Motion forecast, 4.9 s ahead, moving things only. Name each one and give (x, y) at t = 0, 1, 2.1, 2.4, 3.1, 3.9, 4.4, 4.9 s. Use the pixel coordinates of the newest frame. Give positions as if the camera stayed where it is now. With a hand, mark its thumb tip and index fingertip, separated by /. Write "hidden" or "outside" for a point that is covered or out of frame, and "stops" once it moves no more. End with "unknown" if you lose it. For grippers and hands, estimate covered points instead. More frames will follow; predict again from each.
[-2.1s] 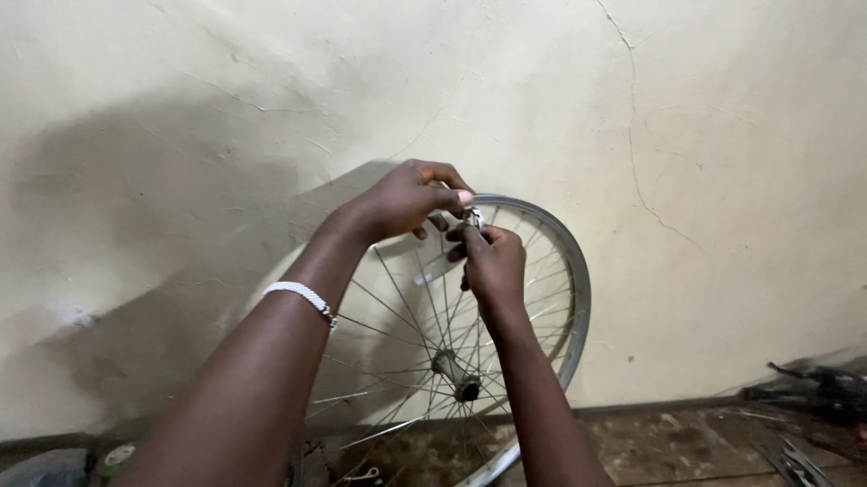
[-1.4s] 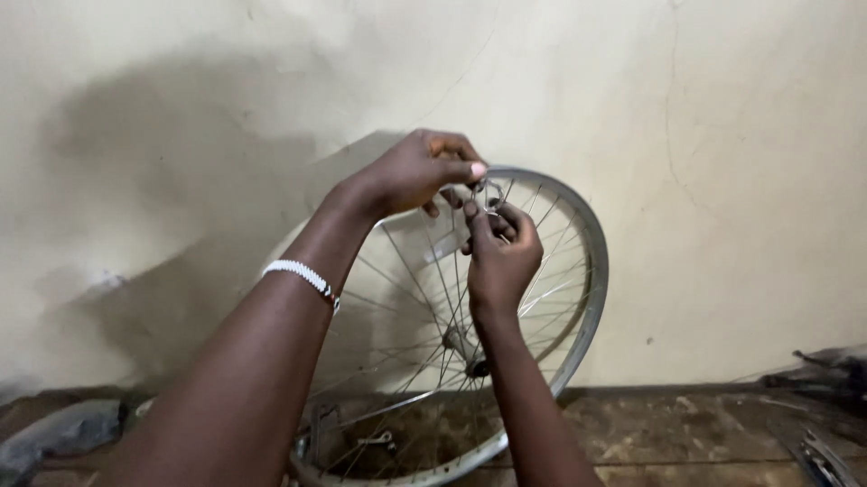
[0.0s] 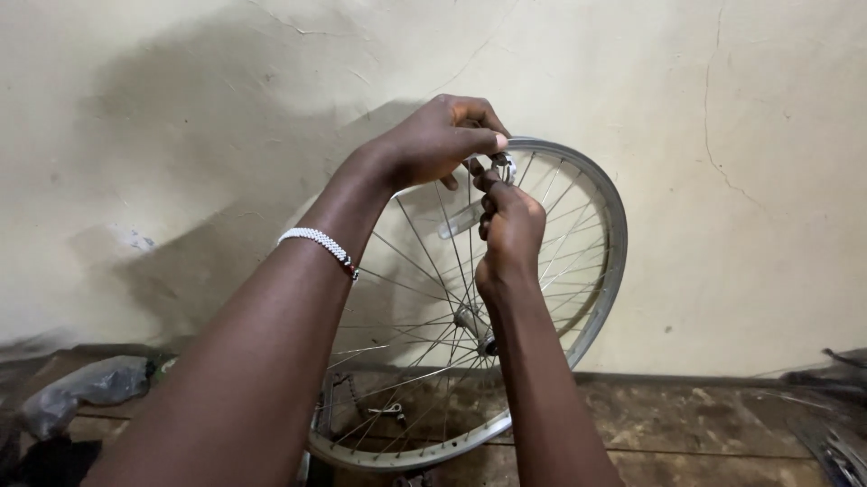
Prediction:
silver spoked bicycle wheel: (467, 319) (462, 316) (462, 320) (461, 321) (456, 317) (451, 325) (448, 327) (443, 325)
round metal spoke wrench: (504, 169) (509, 209) (506, 209) (502, 208) (523, 192) (499, 180) stops
left hand: (497, 142)/(505, 144) (501, 157)/(498, 146) (501, 199)/(516, 186) (495, 206)/(507, 192) (511, 150)/(519, 145) (498, 139)/(509, 145) (498, 146)/(510, 149) (504, 145)/(514, 149)
right hand: (481, 179)/(483, 189) (488, 175)/(500, 197) (495, 194)/(479, 219) (484, 201)/(470, 212) (534, 200)/(528, 190) (518, 181)/(497, 174) stops

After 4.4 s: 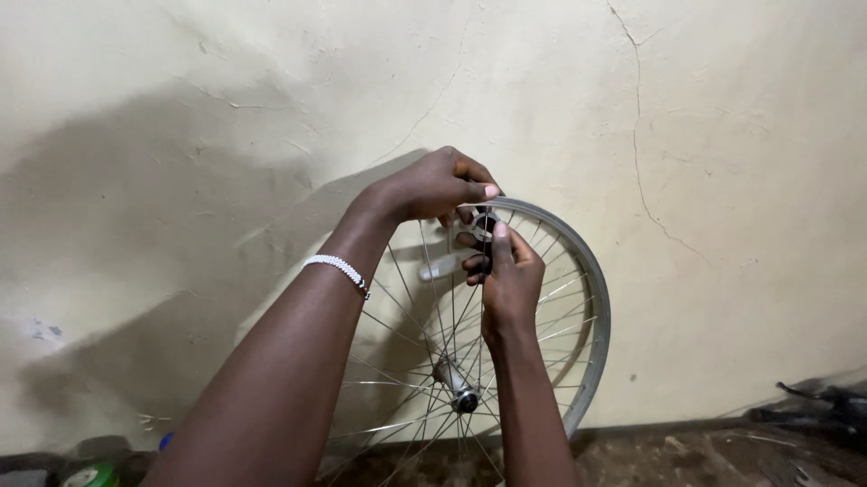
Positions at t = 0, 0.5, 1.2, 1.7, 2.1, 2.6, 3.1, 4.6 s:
right hand: (505, 230)/(487, 222) (504, 226)/(486, 220) (513, 234)/(494, 225) (482, 232)/(498, 227) (474, 229)/(472, 236) (494, 226)/(475, 226) (471, 226)/(507, 231) (475, 225)/(475, 241)

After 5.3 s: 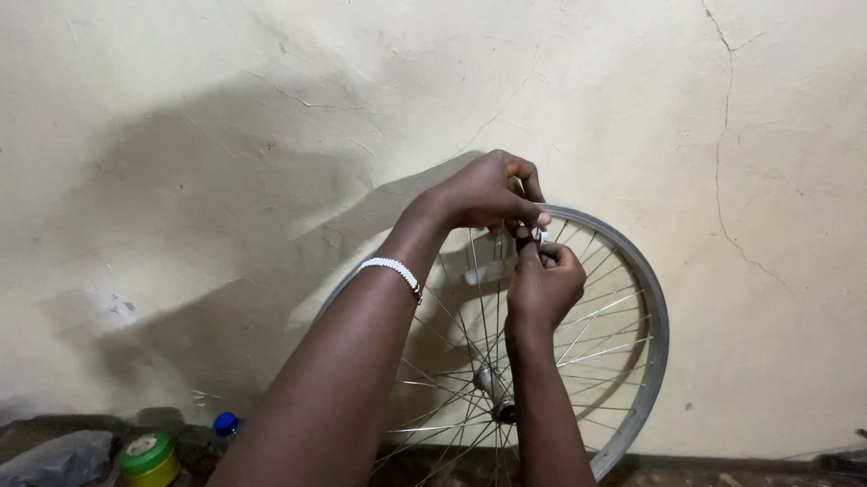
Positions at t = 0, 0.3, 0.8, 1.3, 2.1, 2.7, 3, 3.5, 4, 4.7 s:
silver spoked bicycle wheel: (486, 381) (487, 384) (493, 383) (492, 384) (492, 386) (492, 382) (494, 382) (499, 378) (500, 376) (507, 377)
round metal spoke wrench: (539, 237) (542, 239) (539, 238) (542, 238) (547, 236) (542, 236) (547, 238) (585, 241) (569, 231) (588, 240)
left hand: (537, 219)/(538, 205) (541, 220)/(538, 209) (544, 202)/(535, 208) (549, 203)/(539, 206) (541, 205)/(536, 207) (544, 204)/(536, 209) (542, 202)/(537, 207) (556, 195)/(560, 192) (565, 208)/(576, 196) (563, 204)/(578, 196)
right hand: (530, 252)/(528, 250) (537, 240)/(528, 246) (561, 230)/(552, 242) (562, 232)/(537, 227) (546, 231)/(543, 236) (558, 228)/(546, 240) (553, 226)/(543, 249) (603, 229)/(586, 243) (581, 232)/(575, 238) (619, 248)/(606, 247)

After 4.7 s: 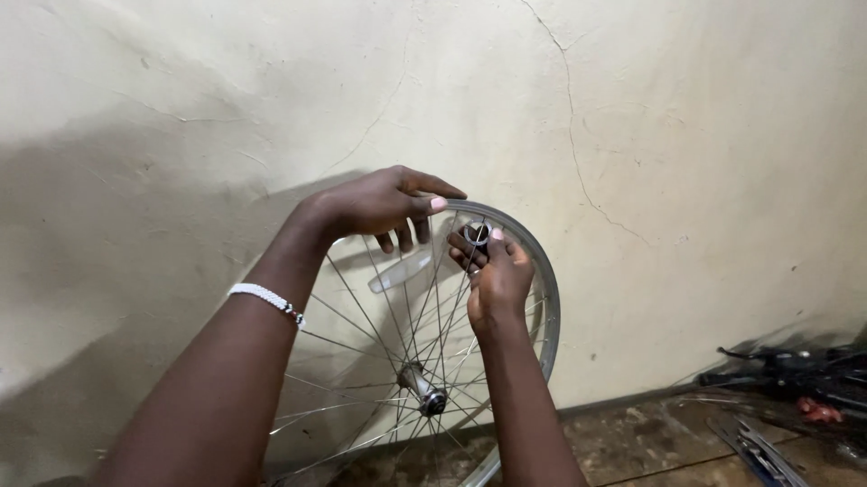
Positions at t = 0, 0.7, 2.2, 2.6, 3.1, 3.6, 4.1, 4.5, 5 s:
silver spoked bicycle wheel: (415, 377) (433, 358) (418, 355) (419, 353) (414, 350) (420, 350) (420, 354) (419, 347) (427, 352)
round metal spoke wrench: (477, 234) (451, 217) (441, 214) stops
left hand: (440, 206)/(456, 196) (428, 204)/(446, 191) (416, 204)/(432, 194) (419, 205)/(440, 189) (428, 205)/(448, 190) (426, 205)/(446, 191) stops
right hand: (504, 237)/(493, 238) (459, 219)/(461, 219) (442, 221)/(448, 218) (437, 213)/(441, 219) (425, 215)/(444, 214) (433, 223)/(446, 221) (449, 216)/(452, 220) (431, 217)/(442, 220) (429, 213)/(438, 221)

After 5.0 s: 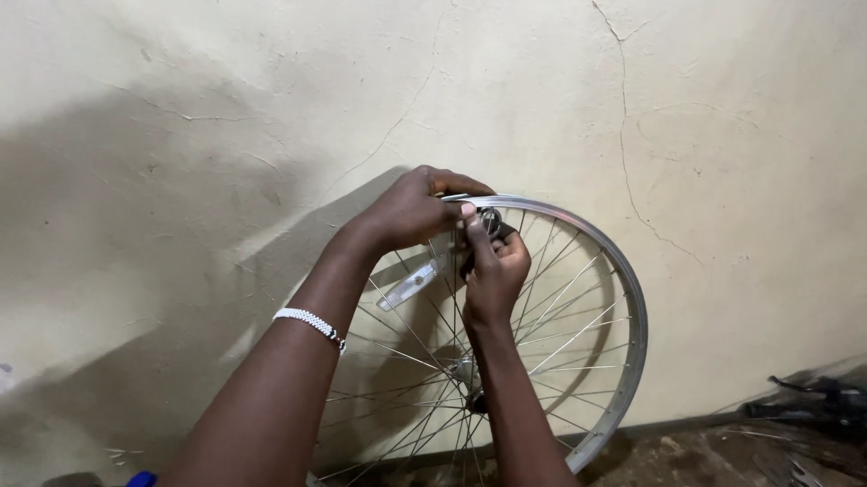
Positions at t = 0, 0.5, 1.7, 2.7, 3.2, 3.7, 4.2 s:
right hand: (473, 219)/(481, 227) (486, 223)/(504, 227) (485, 230)/(489, 246) (482, 222)/(490, 226) (481, 223)/(501, 227) (475, 230)/(470, 242) (498, 211)/(480, 226)

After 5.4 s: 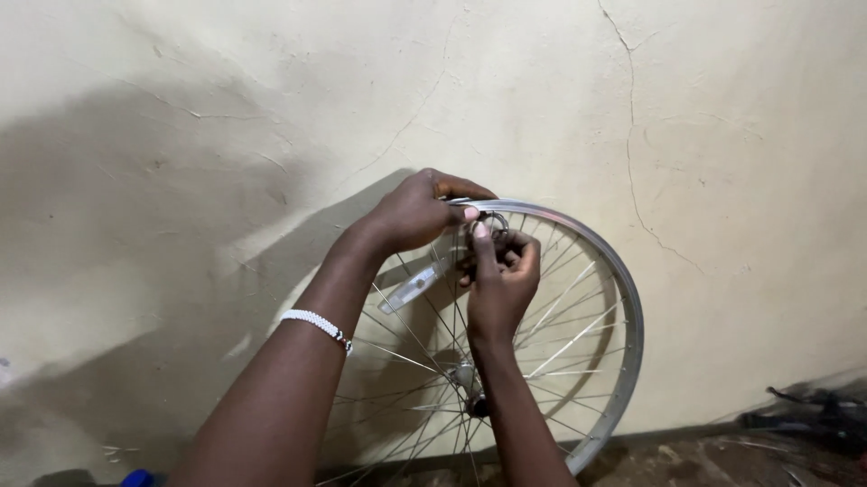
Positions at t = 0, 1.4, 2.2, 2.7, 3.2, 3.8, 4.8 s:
silver spoked bicycle wheel: (465, 377) (462, 375) (467, 376) (467, 373) (467, 378) (447, 396) (444, 396)
round metal spoke wrench: (490, 227) (492, 239) (488, 225) (530, 226) (515, 225) (492, 233) (486, 233)
left hand: (473, 218)/(491, 200) (468, 217)/(484, 201) (483, 230)/(493, 211) (473, 209)/(496, 203) (467, 216)/(485, 203) (489, 207)/(491, 207) (485, 208)/(489, 209)
right hand: (481, 229)/(497, 239) (504, 234)/(510, 234) (487, 231)/(492, 228) (536, 239)/(539, 236) (534, 238)/(530, 230) (510, 249)/(506, 239) (482, 239)/(494, 243)

